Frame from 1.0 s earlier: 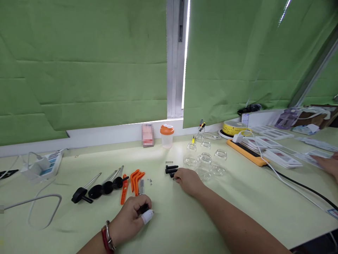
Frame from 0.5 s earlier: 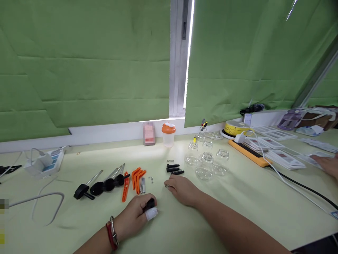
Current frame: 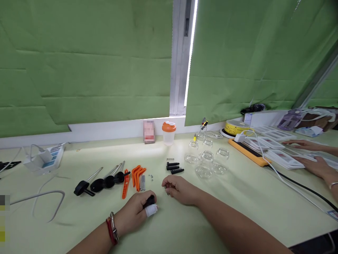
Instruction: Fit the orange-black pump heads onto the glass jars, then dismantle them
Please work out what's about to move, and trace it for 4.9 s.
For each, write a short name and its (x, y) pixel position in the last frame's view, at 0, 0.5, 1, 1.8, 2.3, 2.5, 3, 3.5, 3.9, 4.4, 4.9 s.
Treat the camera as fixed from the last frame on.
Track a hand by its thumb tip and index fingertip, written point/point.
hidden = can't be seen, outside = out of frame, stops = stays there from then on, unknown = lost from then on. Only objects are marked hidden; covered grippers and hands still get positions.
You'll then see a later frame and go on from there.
small metal spring: (166, 188) (166, 192) (167, 190) (171, 190) (171, 191) (171, 192) (169, 191) (166, 194) (166, 194) (168, 194) (171, 194)
right hand: (168, 189)/(163, 188) (168, 192)/(165, 190) (168, 190)/(166, 186) (167, 195)/(164, 195) (169, 194)/(165, 197) (170, 194)/(167, 199) (165, 193)/(162, 195) (160, 196)/(156, 197) (160, 196)/(156, 197) (160, 196)/(155, 197) (169, 179)/(166, 181)

